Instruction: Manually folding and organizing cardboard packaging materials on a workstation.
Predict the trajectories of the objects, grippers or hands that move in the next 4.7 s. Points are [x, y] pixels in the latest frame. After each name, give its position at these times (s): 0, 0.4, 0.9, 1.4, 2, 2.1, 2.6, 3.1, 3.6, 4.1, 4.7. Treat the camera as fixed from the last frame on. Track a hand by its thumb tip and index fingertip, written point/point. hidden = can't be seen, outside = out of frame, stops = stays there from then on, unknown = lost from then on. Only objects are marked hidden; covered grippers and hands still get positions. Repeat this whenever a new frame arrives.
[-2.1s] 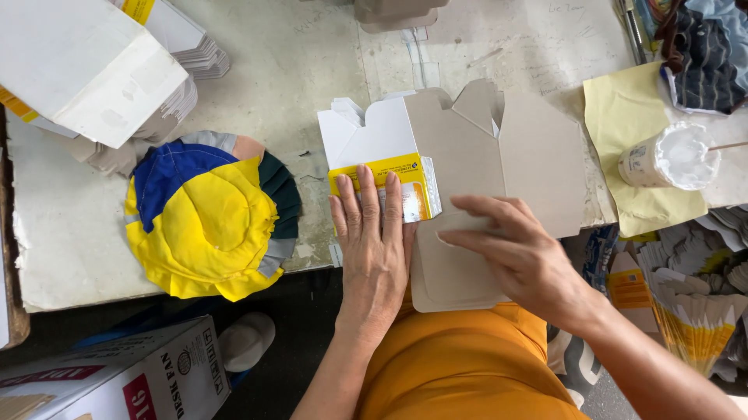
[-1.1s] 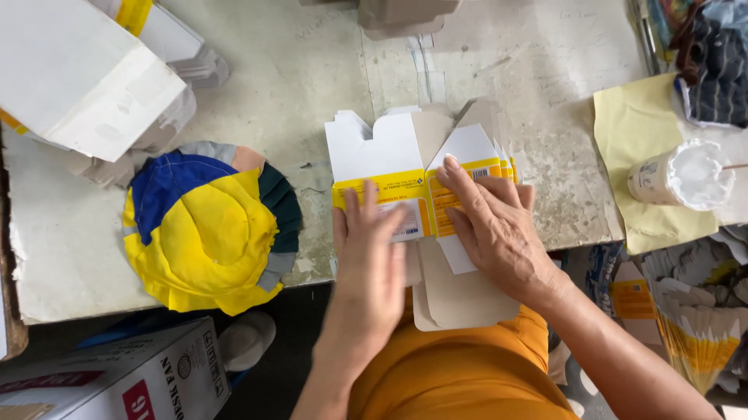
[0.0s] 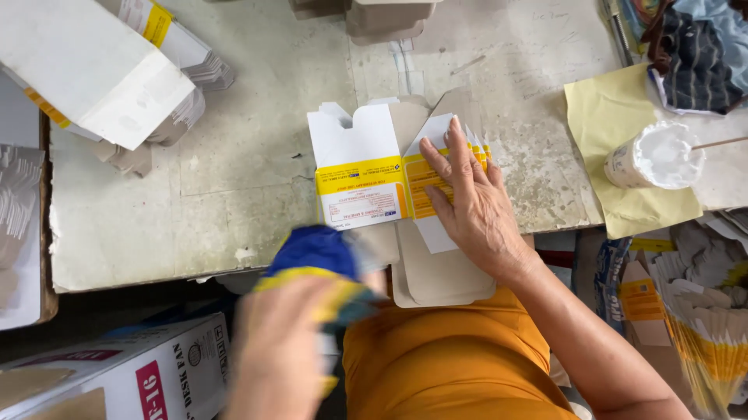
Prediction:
yellow and blue cloth pad: [311, 292] [223, 188] stops
white and yellow carton blank: hidden hidden hidden [422, 13] [403, 176] [405, 180] [425, 181] [428, 181] [440, 181] [440, 185] [425, 181]
left hand: [308, 321]/[323, 278] [416, 207]/[411, 157] [429, 207]/[422, 163] [432, 211]/[424, 168] [390, 230]/[387, 226] [367, 234]/[366, 226] [397, 214]/[366, 164] [406, 217]/[374, 167] [409, 215]/[381, 168] [413, 218]/[382, 170] [409, 213]/[375, 166]
right hand: [435, 192]/[446, 129] [441, 189]/[450, 128] [472, 14]/outside [514, 88]/outside [411, 215]/[425, 146] [409, 218]/[426, 148] [439, 192]/[461, 123] [438, 195]/[442, 131] [561, 164]/[557, 125] [724, 170]/[674, 155] [436, 184]/[421, 164]

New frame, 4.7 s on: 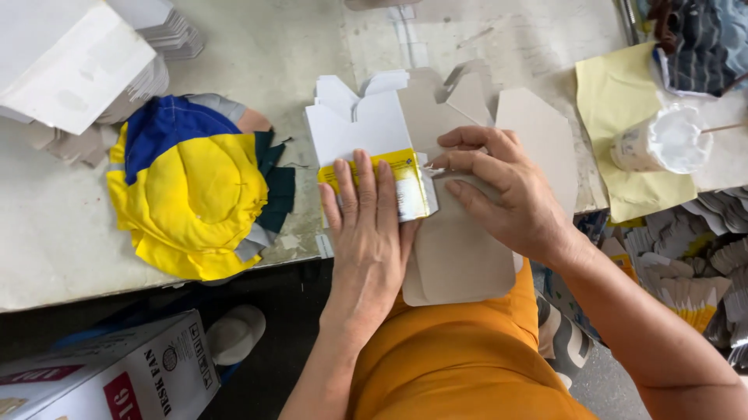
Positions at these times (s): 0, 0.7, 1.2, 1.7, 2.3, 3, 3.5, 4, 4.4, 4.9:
yellow and blue cloth pad: [196, 187] [196, 187] [196, 187] [196, 187] [196, 187] [196, 187] [294, 147] [376, 231] [181, 216] [151, 186]
white and yellow carton blank: [438, 181] [435, 185] [440, 182] [441, 180] [422, 185] [420, 181] [421, 179] [423, 158] [424, 180] [417, 179]
left hand: [418, 216]/[379, 163] [424, 221]/[385, 168] [421, 222]/[381, 167] [419, 219]/[379, 168] [419, 222]/[384, 168] [379, 218]/[363, 160] [291, 183]/[292, 121] [420, 267]/[419, 217] [271, 244]/[250, 169] [441, 187]/[425, 127]
right hand: [452, 186]/[436, 163] [451, 164]/[428, 150] [482, 231]/[450, 221] [574, 198]/[669, 61] [445, 192]/[449, 133] [444, 181]/[442, 126] [445, 182]/[462, 116] [445, 181]/[455, 121] [447, 178]/[459, 117] [469, 86]/outside

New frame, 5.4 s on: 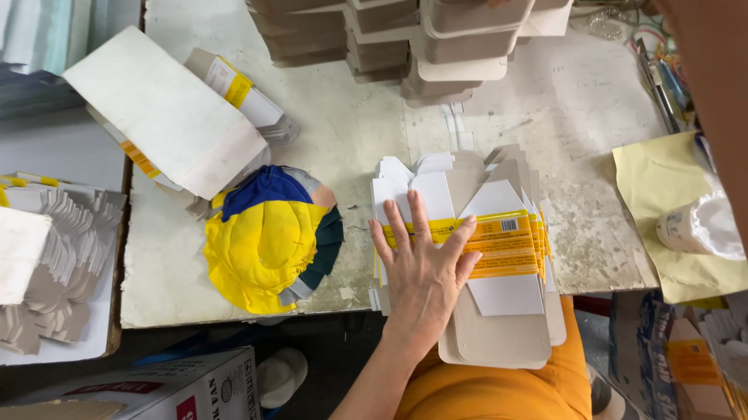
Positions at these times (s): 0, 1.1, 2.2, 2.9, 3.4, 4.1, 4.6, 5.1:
white and yellow carton blank: hidden [445, 252] [453, 260] hidden hidden hidden [502, 36] [474, 142]
left hand: [479, 257]/[471, 218] [416, 307]/[409, 291] [416, 302]/[407, 284] [455, 278]/[469, 236] [454, 280]/[467, 238] [460, 283]/[471, 241] [458, 286]/[466, 243] [460, 282]/[461, 238]
right hand: [520, 70]/[514, 9] [482, 272]/[491, 207] [505, 371]/[487, 270] unknown

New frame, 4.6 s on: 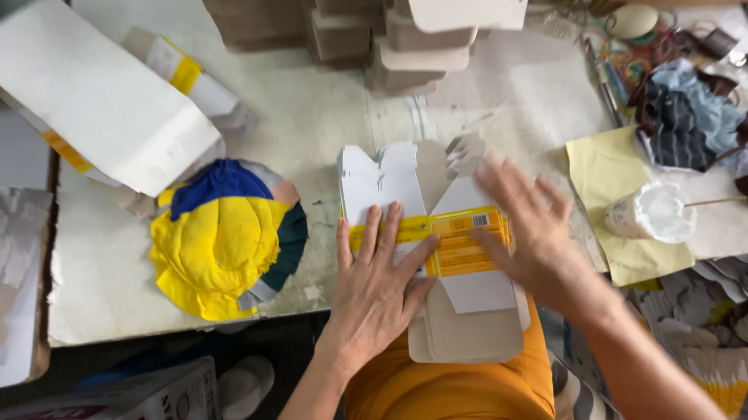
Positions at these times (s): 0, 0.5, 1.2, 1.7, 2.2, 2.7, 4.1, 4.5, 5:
white and yellow carton blank: [465, 14] [439, 128] [415, 236] [445, 246] [445, 243] [446, 240] [453, 236] [427, 238] [427, 240]
left hand: [427, 278]/[434, 234] [429, 274]/[429, 229] [379, 297]/[375, 288] [399, 277]/[384, 226] [412, 273]/[396, 232] [411, 273]/[397, 232] [416, 272]/[403, 241] stops

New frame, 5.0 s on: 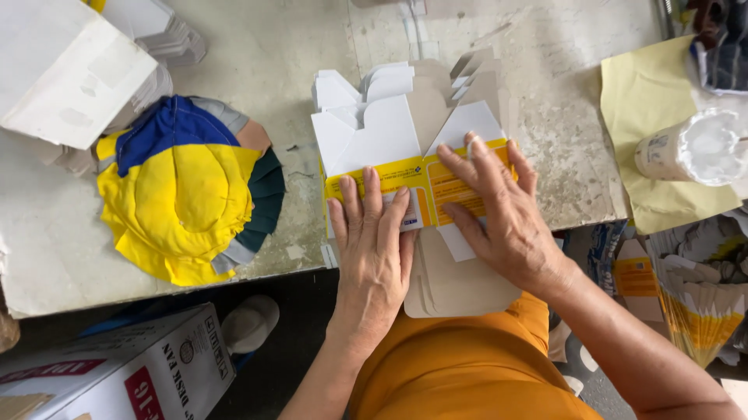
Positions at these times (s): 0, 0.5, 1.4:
yellow and blue cloth pad: [189, 190] [184, 181] [313, 321]
left hand: [412, 231]/[402, 190] [229, 198]/[188, 160] [292, 347]/[311, 294]
right hand: [450, 206]/[473, 147] [447, 201]/[470, 143] [464, 187]/[515, 124]

